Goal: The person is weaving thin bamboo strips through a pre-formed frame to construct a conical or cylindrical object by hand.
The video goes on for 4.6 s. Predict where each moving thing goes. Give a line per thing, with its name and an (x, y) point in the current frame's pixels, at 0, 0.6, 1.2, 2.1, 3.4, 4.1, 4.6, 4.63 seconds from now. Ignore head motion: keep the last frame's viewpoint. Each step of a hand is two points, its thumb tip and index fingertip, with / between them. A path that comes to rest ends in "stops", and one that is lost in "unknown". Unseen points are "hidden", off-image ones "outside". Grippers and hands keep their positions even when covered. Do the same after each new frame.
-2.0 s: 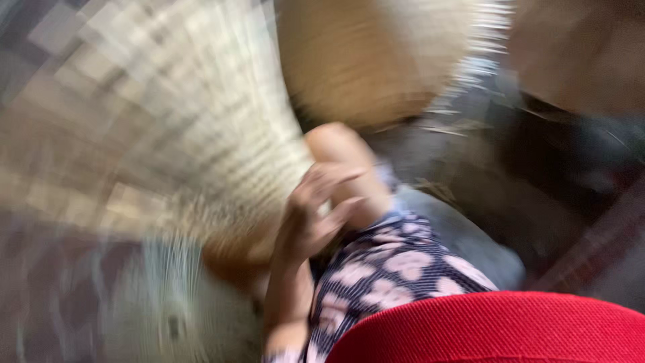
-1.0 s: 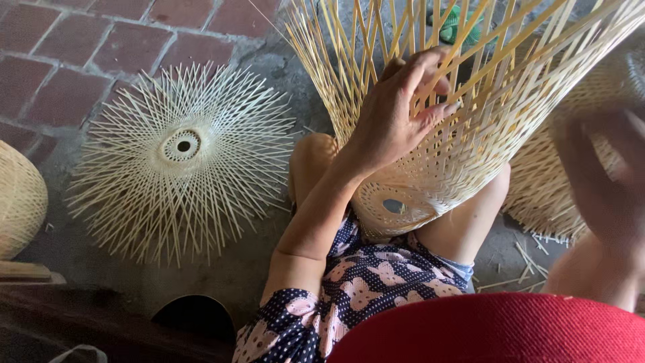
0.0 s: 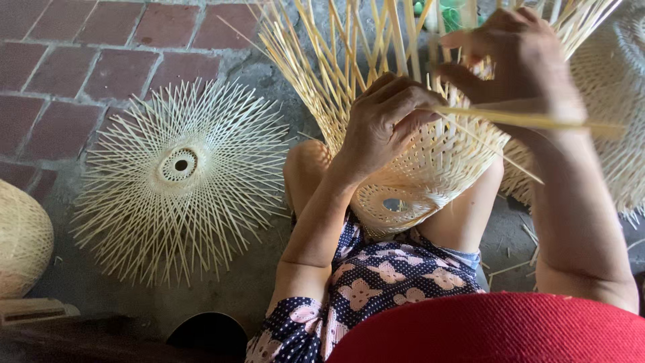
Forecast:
unfinished woven bamboo basket: (423, 136) (422, 127) (414, 129) stops
left hand: (442, 112)/(438, 104) (412, 87)/(395, 52) (406, 102)/(394, 65) (412, 102)/(402, 85) (415, 86)/(399, 63) (418, 73)/(406, 33) (412, 86)/(415, 68) (415, 86)/(414, 66)
right hand: (444, 75)/(455, 53) (473, 64)/(479, 55) (485, 68)/(492, 61) (453, 72)/(455, 53) (451, 67)/(461, 45) (460, 54)/(466, 48) stops

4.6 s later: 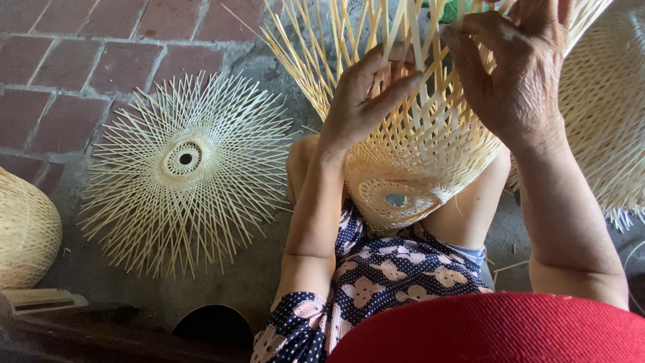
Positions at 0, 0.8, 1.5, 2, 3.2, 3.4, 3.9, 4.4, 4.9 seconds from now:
left hand: (417, 82)/(417, 62) (421, 76)/(415, 55) (429, 84)/(425, 63) (424, 78)/(427, 65) (435, 132)/(398, 87) (427, 119)/(394, 81) (361, 84)/(346, 84) (433, 108)/(423, 100) (428, 104)/(435, 85)
right hand: (466, 53)/(468, 39) (476, 51)/(467, 32) (471, 59)/(484, 36) (430, 55)/(446, 36) (458, 50)/(465, 44) (460, 48)/(466, 43) (494, 42)/(506, 42) (508, 53)/(505, 60) (496, 43)/(505, 56)

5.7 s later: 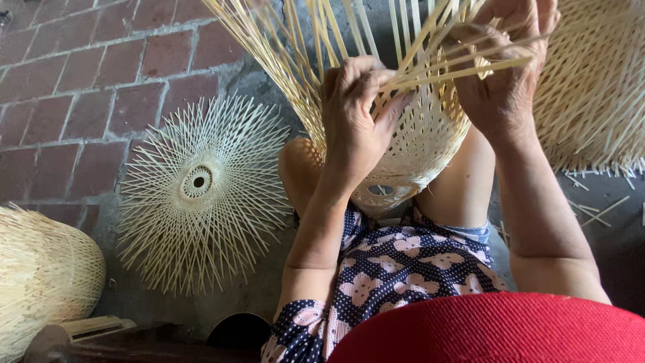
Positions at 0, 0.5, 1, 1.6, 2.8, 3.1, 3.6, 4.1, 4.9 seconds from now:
unfinished woven bamboo basket: (398, 111) (395, 108) (394, 113) (394, 114) (385, 114) (381, 118) (384, 116) (381, 112) (381, 117)
left hand: (414, 94)/(394, 70) (417, 98)/(409, 91) (411, 97)/(412, 94) (411, 99)/(398, 76) (399, 103)/(387, 89) (395, 103)/(397, 104) (394, 98)/(392, 105) (378, 92)/(375, 80) (382, 102)/(366, 98)
right hand: (448, 44)/(452, 32) (460, 43)/(469, 26) (418, 53)/(426, 37) (443, 47)/(449, 40) (438, 42)/(443, 23) (415, 46)/(421, 28) (385, 75)/(388, 55) (434, 43)/(431, 10) (405, 60)/(412, 50)

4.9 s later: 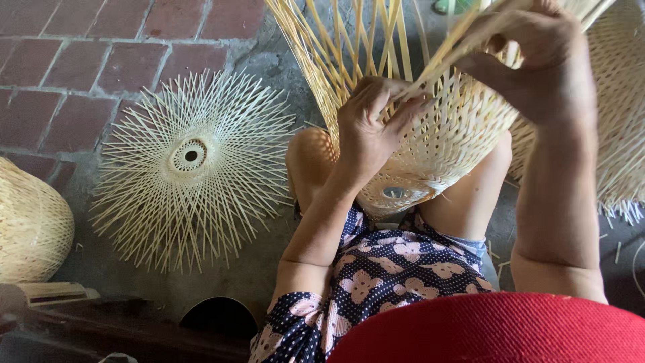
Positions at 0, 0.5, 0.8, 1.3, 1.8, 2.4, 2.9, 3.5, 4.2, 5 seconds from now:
unfinished woven bamboo basket: (423, 116) (426, 117) (427, 113) (436, 108) (439, 109) (437, 113) (437, 113) (437, 113) (432, 113) (430, 112)
left hand: (426, 101)/(412, 94) (378, 75)/(374, 72) (396, 98)/(390, 95) (431, 107)/(421, 75) (445, 101)/(441, 87) (444, 103)/(438, 88) (441, 104)/(439, 94) (438, 97)/(431, 82) (430, 100)/(429, 91) (429, 96)/(419, 86)
right hand: (462, 62)/(472, 53) (477, 47)/(489, 49) (504, 38)/(499, 39) (498, 42)/(510, 38) (488, 37)/(499, 30) (508, 73)/(517, 65) (471, 42)/(491, 31) (497, 70)/(507, 54) (466, 50)/(470, 40) (481, 54)/(484, 53)

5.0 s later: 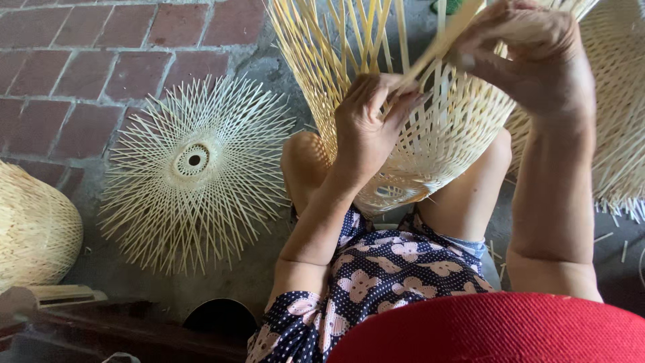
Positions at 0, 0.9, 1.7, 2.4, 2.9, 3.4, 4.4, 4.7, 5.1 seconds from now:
unfinished woven bamboo basket: (418, 113) (418, 110) (377, 80) (394, 102) (402, 101) (406, 102) (410, 102) (410, 106) (406, 105)
left hand: (418, 97)/(407, 89) (403, 83)/(393, 81) (463, 91)/(447, 59) (395, 97)/(394, 90) (413, 99)/(407, 90) (409, 96)/(405, 75) (424, 94)/(426, 74) (414, 96)/(410, 68) (403, 99)/(412, 89)
right hand: (464, 55)/(468, 54) (495, 33)/(496, 34) (311, 40)/(318, 21) (401, 53)/(418, 30) (436, 66)/(432, 48) (459, 32)/(477, 29) (454, 50)/(459, 37) (453, 40)/(465, 43) (434, 21)/outside

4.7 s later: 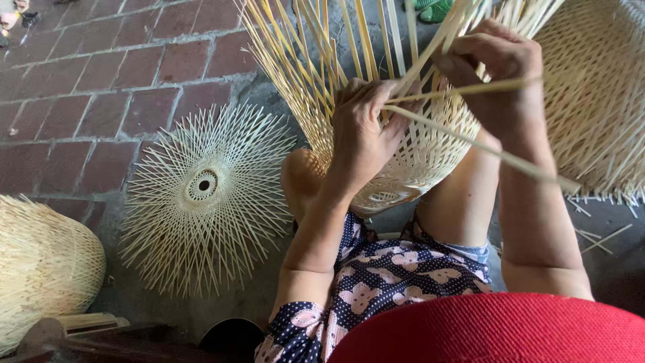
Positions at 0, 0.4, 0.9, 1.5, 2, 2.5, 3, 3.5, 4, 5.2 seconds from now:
left hand: (406, 115)/(399, 91) (394, 121)/(401, 112) (402, 118)/(406, 110) (400, 109)/(400, 113) (391, 109)/(388, 100) (398, 111)/(399, 105) (390, 104)/(380, 100) (348, 78)/(341, 69) (374, 113)/(365, 104) (411, 120)/(413, 114)
right hand: (438, 61)/(449, 64) (416, 48)/outside (427, 47)/(430, 41) (400, 75)/(418, 61) (413, 38)/(434, 35) (386, 69)/(399, 60) (407, 69)/(410, 54) (431, 55)/(438, 52) (442, 47)/(446, 49) (415, 81)/(414, 60)

